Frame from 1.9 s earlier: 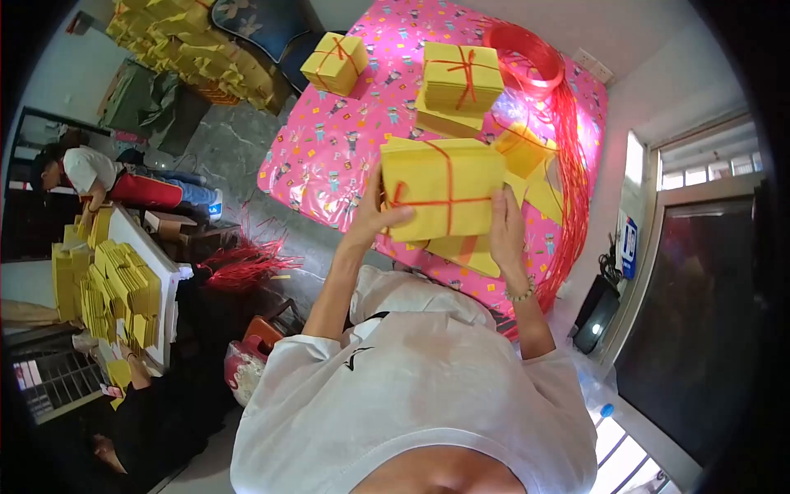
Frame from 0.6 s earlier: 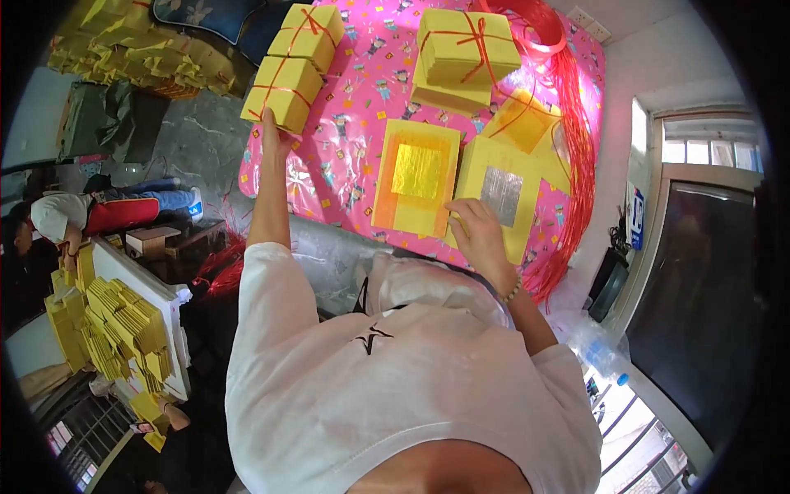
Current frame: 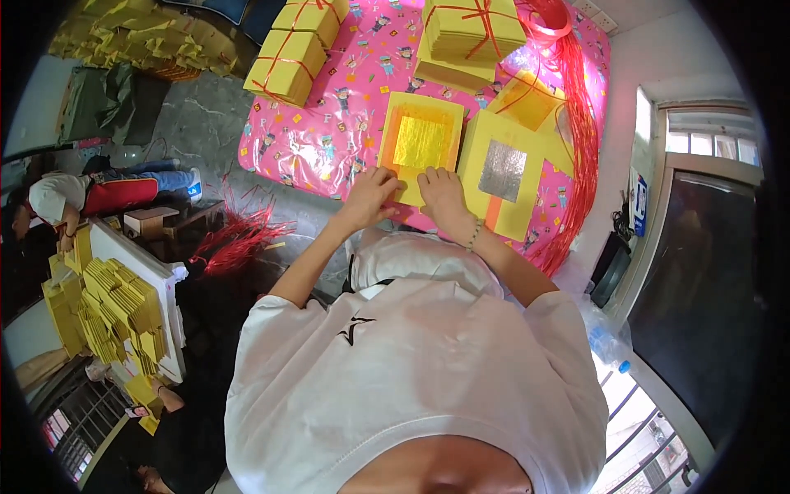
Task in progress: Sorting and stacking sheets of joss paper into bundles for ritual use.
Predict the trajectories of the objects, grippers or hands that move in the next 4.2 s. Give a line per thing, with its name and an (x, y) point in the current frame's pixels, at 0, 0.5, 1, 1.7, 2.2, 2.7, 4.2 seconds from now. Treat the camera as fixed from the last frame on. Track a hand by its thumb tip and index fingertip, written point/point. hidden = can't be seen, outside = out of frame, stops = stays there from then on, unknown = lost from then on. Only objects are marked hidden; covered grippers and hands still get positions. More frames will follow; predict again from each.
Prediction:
batch of gold-foil joss paper sheets: (421, 146) (422, 146) (421, 146) (420, 142) (420, 143) (424, 139) (522, 168)
left hand: (395, 206)/(400, 187) (390, 197)/(391, 190) (389, 183)/(388, 180) (388, 181)/(387, 179) (389, 181)/(388, 179) (397, 179)/(403, 163) (490, 179)/(490, 152)
right hand: (427, 207)/(426, 185) (425, 203)/(432, 192) (422, 190)/(432, 187) (421, 182)/(429, 180) (422, 182)/(431, 181) (429, 163)/(435, 148) (502, 185)/(512, 163)

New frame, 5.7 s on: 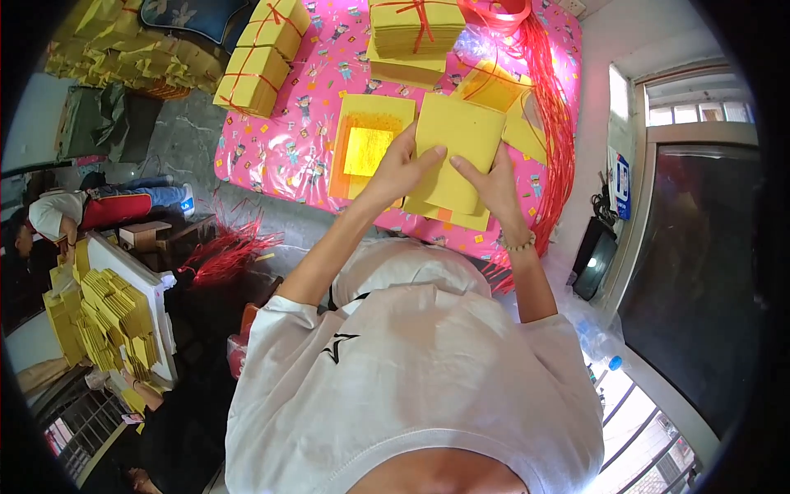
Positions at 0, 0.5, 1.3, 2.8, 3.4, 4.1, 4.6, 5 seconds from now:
batch of gold-foil joss paper sheets: (454, 153) (472, 150) (464, 154) (419, 151) (406, 145) (399, 149) (409, 181) (387, 191)
left hand: (445, 151)/(447, 126) (453, 155)/(452, 129) (442, 149)/(439, 120) (404, 140)/(405, 126) (393, 135)/(394, 123) (382, 141)/(376, 123) (393, 169)/(392, 148) (372, 183)/(370, 162)
right hand: (455, 159)/(471, 128) (463, 170)/(484, 135) (483, 142)/(475, 132) (440, 163)/(434, 168) (431, 176)/(428, 181) (435, 179)/(430, 183) (442, 156)/(437, 164) (451, 157)/(443, 155)

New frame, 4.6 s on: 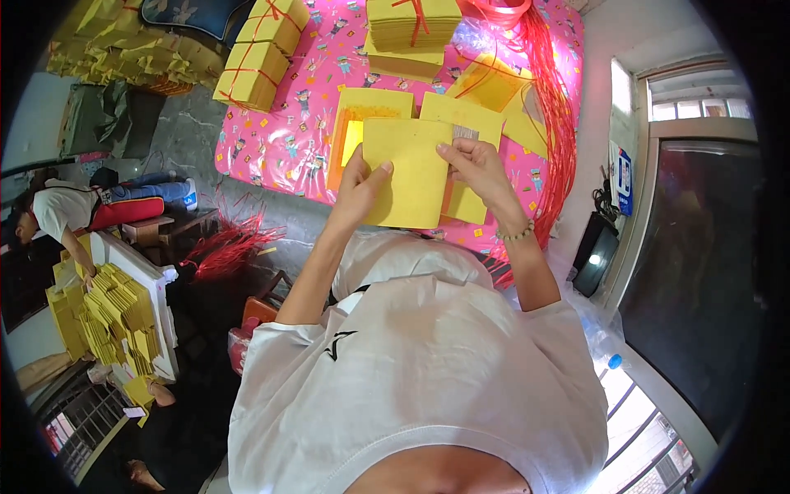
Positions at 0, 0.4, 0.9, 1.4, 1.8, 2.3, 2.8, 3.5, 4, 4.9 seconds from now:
batch of gold-foil joss paper sheets: (405, 173) (384, 184) (282, 170) (296, 164) (293, 154) (298, 162) stops
batch of silver-foil joss paper sheets: (465, 133) (465, 133) (465, 133) (465, 133) (465, 133) (472, 167) (477, 168) stops
left hand: (390, 162)/(389, 140) (369, 176)/(368, 155) (270, 173)/(272, 169) (287, 169)/(284, 169) (312, 166)/(270, 159) (327, 173)/(318, 155) (427, 208)/(431, 187) (425, 209)/(429, 188) (424, 209)/(429, 189) (426, 204)/(423, 196)
right hand: (440, 149)/(435, 157) (449, 150)/(441, 148) (467, 210)/(470, 191) (462, 220)/(464, 203) (461, 214)/(462, 208) (463, 212)/(466, 208) (463, 206)/(466, 203) (462, 205)/(465, 204) (461, 210)/(465, 206) (461, 216)/(464, 208)

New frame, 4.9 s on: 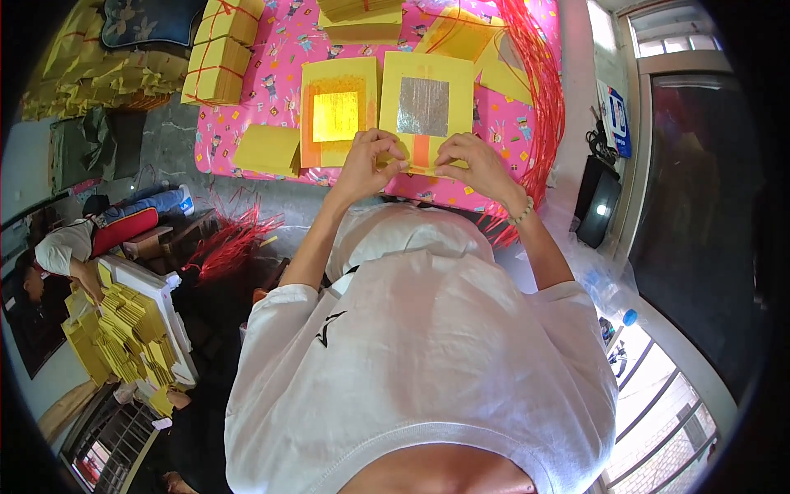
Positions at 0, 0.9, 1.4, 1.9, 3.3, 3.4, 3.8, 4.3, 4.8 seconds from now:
batch of silver-foil joss paper sheets: (423, 110) (429, 92) (441, 94) (443, 106) (449, 111) (450, 111) (446, 113) (442, 116) (439, 115)
left hand: (403, 166)/(399, 158) (391, 121)/(394, 105) (412, 124)/(401, 95) (428, 114)/(417, 77) (437, 105)/(430, 73) (438, 105)/(432, 74) (435, 94)/(435, 76) (435, 91)/(439, 83) (429, 97)/(427, 87)
right hand: (442, 173)/(445, 164) (468, 116)/(501, 84) (436, 128)/(448, 90) (442, 122)/(446, 95) (455, 121)/(463, 87) (456, 119)/(463, 87) (455, 109)/(455, 88) (454, 104)/(452, 89) (453, 103)/(446, 98)

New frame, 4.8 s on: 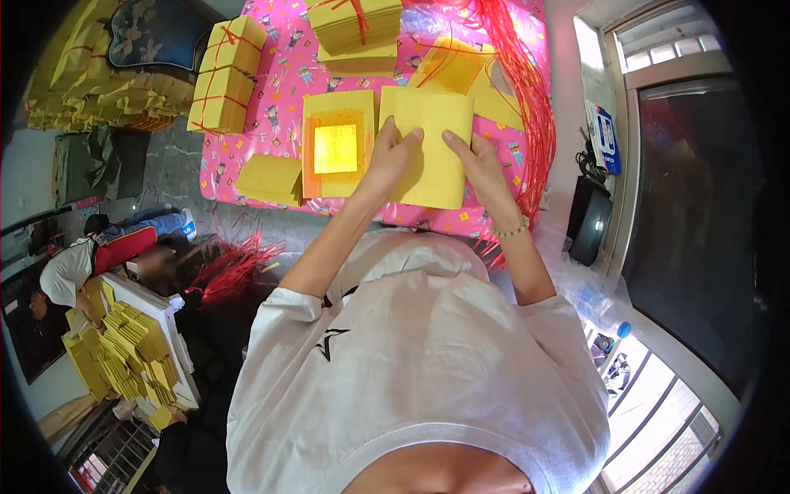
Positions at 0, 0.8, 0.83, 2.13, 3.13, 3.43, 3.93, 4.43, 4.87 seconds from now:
batch of silver-foil joss paper sheets: (432, 148) (444, 158) (444, 158) (438, 139) (444, 152) (445, 153) (450, 151) (501, 145) (494, 166)
left hand: (423, 130)/(421, 121) (417, 141)/(415, 122) (417, 142)/(415, 122) (406, 120)/(402, 105) (411, 153)/(411, 144) (411, 156)/(410, 146) (411, 158)/(410, 148) (438, 140)/(438, 123) (412, 165)/(412, 156)
right hand: (446, 136)/(439, 131) (465, 126)/(458, 131) (466, 126)/(460, 131) (441, 154)/(435, 159) (444, 172)/(458, 145) (457, 181)/(474, 142) (456, 182)/(466, 143) (491, 150)/(489, 137) (498, 167)/(496, 162)

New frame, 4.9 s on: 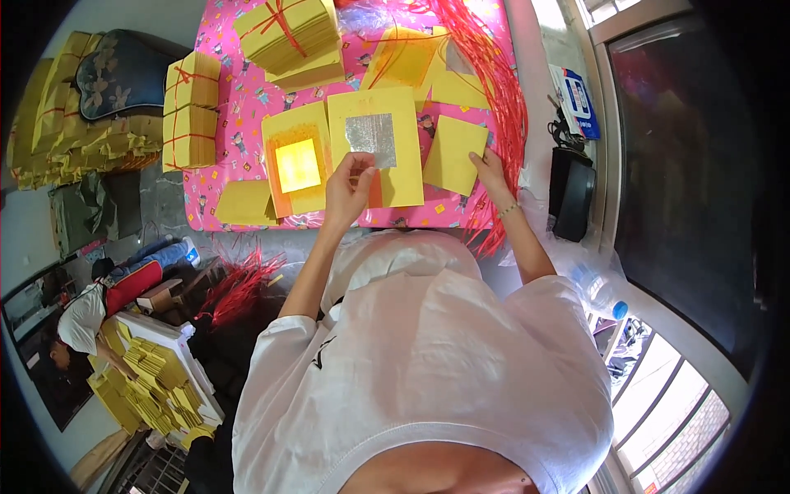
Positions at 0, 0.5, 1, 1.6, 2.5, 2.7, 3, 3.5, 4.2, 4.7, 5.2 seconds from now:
batch of silver-foil joss paper sheets: (456, 154) (441, 149) (429, 161) (429, 161) (429, 161) (429, 161) (429, 161) (429, 161) (429, 161) (429, 161) hidden
batch of silver-foil joss paper sheets: (373, 143) (373, 143) (373, 143) (364, 153) (359, 140) (376, 145) (380, 145) (377, 157) stops
left hand: (371, 169)/(370, 160) (371, 213)/(368, 186) (367, 211)/(363, 196) (370, 195)/(363, 193) (354, 167)/(354, 157) (362, 163)/(363, 139) (371, 165)/(363, 137) (379, 154)/(367, 118) (374, 132)/(380, 116) (383, 141)/(382, 115) (381, 149)/(376, 117)
right hand: (471, 151)/(469, 145) (450, 147)/(458, 131) (405, 205)/(407, 190) (404, 193)/(410, 191) (408, 160)/(420, 126) (405, 158)/(423, 109) (391, 172)/(396, 128) (396, 153)/(399, 127) (404, 141)/(400, 125) (403, 149)/(406, 121) (404, 156)/(407, 120)

